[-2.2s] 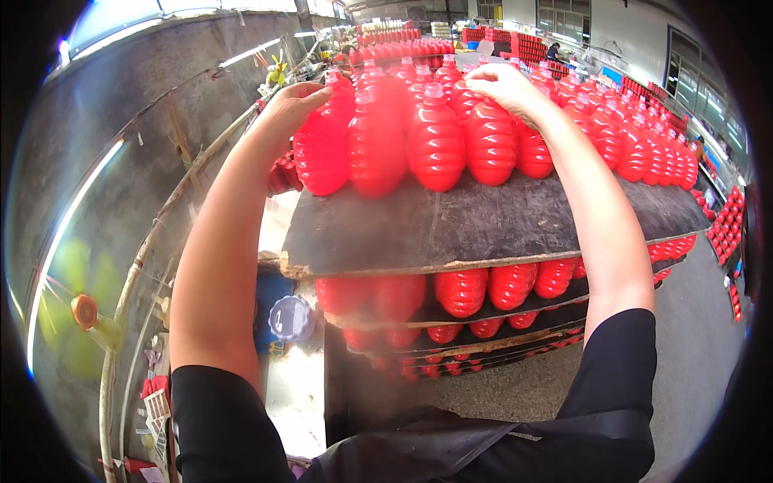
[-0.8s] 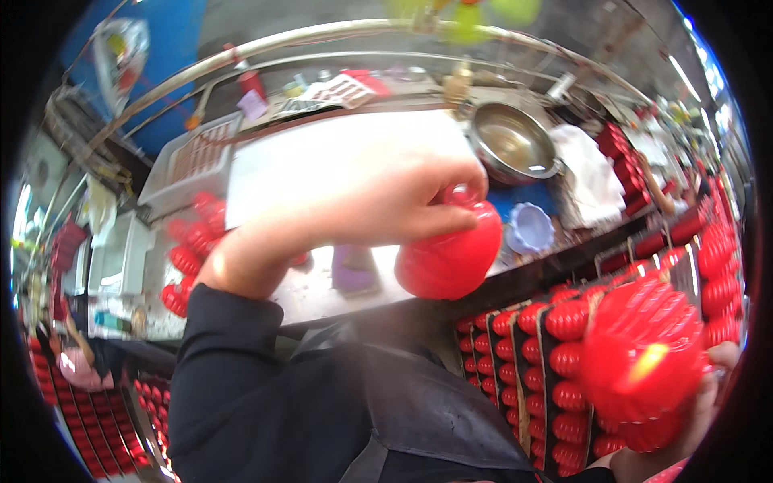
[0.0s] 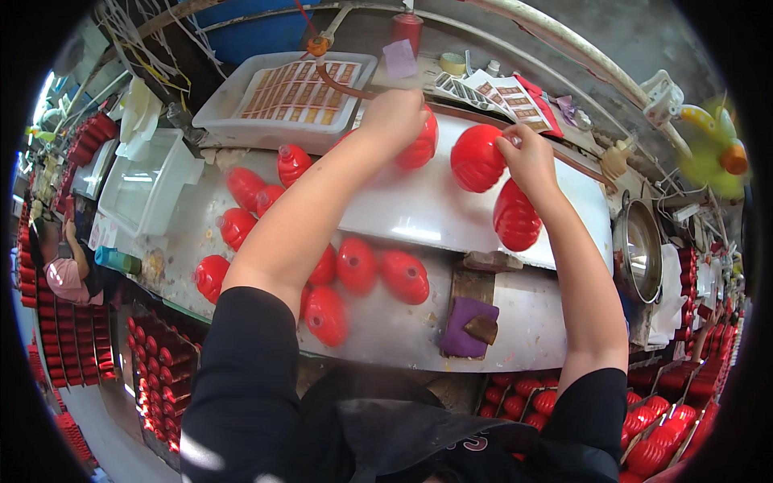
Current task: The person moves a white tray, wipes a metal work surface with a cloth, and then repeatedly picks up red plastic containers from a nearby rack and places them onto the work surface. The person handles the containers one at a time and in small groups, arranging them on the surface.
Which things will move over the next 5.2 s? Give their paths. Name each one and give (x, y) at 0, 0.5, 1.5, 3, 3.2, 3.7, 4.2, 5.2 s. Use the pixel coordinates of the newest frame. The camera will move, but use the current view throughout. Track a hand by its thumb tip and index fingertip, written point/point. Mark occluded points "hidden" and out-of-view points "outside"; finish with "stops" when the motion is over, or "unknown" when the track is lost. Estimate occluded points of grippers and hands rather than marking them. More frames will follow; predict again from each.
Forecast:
pair of red ribbed bottles: (408, 142) (403, 128) (396, 120) hidden hidden hidden hidden hidden
pair of red ribbed bottles: (498, 184) (469, 151) (470, 136) hidden hidden hidden hidden hidden
left hand: (423, 114)/(416, 103) (417, 95)/(407, 89) (382, 88)/(385, 85) unknown
right hand: (499, 141)/(506, 136) (464, 107)/(472, 104) (512, 96)/(509, 98) unknown

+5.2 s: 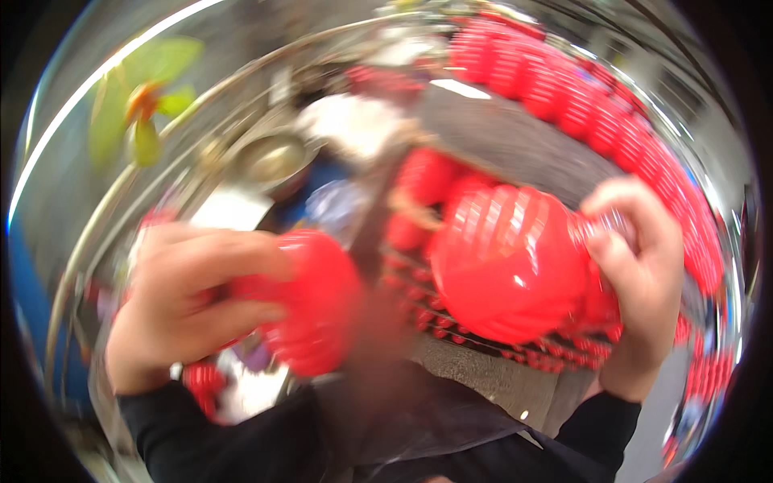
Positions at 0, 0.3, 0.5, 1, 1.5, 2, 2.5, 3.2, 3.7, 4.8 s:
pair of red ribbed bottles: (296, 302) (223, 360) (180, 370) (154, 375) (158, 364) (149, 365) stops
pair of red ribbed bottles: (522, 266) (311, 339) (240, 340) (178, 330) (175, 328) (169, 317) (160, 318) stops
left hand: (273, 308)/(270, 270) (214, 357)/(211, 342) (168, 356)/(162, 344) (128, 346)/(125, 341) (134, 340)/(131, 335) (128, 361)/(127, 358) (154, 394)/(136, 390) (361, 275)/(359, 234) (571, 235)/(586, 215) (622, 201)/(609, 200)
right hand: (587, 235)/(587, 216) (310, 311)/(307, 299) (221, 319)/(223, 310) (146, 320)/(149, 312) (143, 316)/(146, 309) (147, 274)/(152, 275) (234, 336)/(224, 324) (461, 405)/(472, 390) (540, 454)/(553, 448) (720, 248)/(719, 250)

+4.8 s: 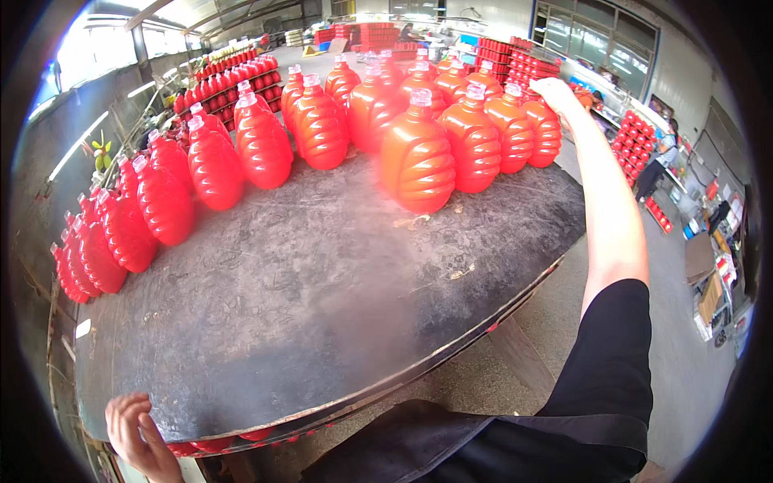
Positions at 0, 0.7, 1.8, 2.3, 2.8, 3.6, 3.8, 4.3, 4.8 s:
pair of red ribbed bottles: (442, 153) (436, 157) outside outside outside outside outside outside outside
pair of red ribbed bottles: (525, 133) (527, 139) hidden (263, 467) outside (155, 481) (141, 480) (134, 481) (131, 479)
left hand: (144, 408)/(148, 403) (442, 87)/(425, 82) outside outside outside unknown
right hand: (534, 81)/(537, 83) (487, 90)/(486, 89) unknown

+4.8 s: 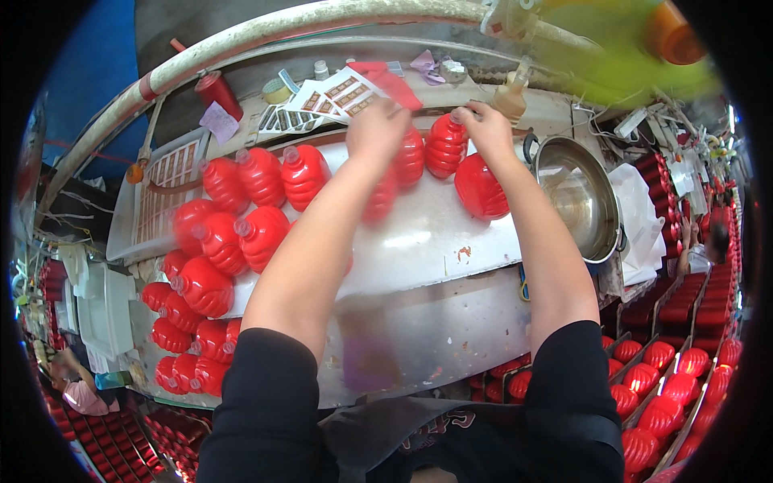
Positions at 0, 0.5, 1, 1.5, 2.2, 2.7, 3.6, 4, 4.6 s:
pair of red ribbed bottles: (394, 173) (384, 157) stops
pair of red ribbed bottles: (464, 167) (465, 148) (472, 148) stops
left hand: (405, 114)/(393, 108) (363, 109)/(362, 107) (362, 109)/(356, 110) (504, 288)/(512, 280) outside outside/(644, 479) (646, 458)/(649, 443) unknown
right hand: (463, 110)/(469, 108) (505, 91)/(506, 93) (484, 251)/(489, 232) (487, 411)/(489, 396) outside/(456, 478) outside unknown

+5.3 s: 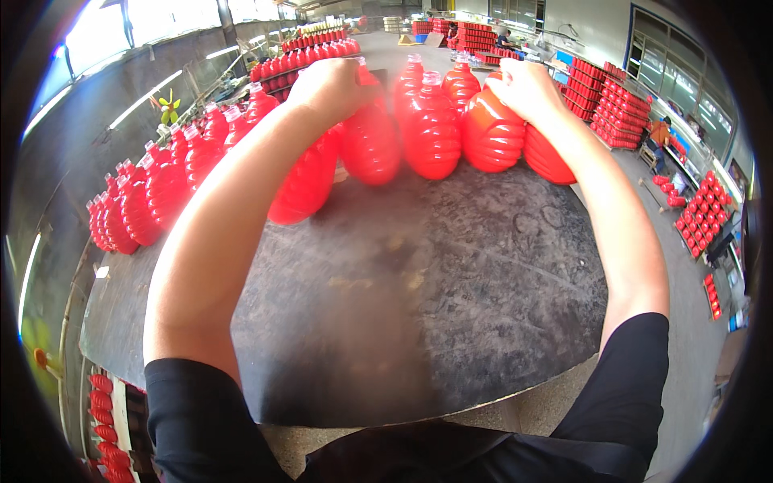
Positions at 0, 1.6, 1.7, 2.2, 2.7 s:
trio of red ribbed bottles: (366, 149) (222, 197) (195, 216) (105, 451) outside
trio of red ribbed bottles: (519, 136) (457, 151) (460, 153) (398, 202) hidden
left hand: (375, 92)/(350, 87) (229, 145)/(229, 134) (199, 156)/(203, 137) (65, 419)/(57, 404) outside
right hand: (487, 80)/(508, 82) (457, 99)/(455, 86) (458, 97)/(458, 85) (399, 98)/(391, 90) unknown

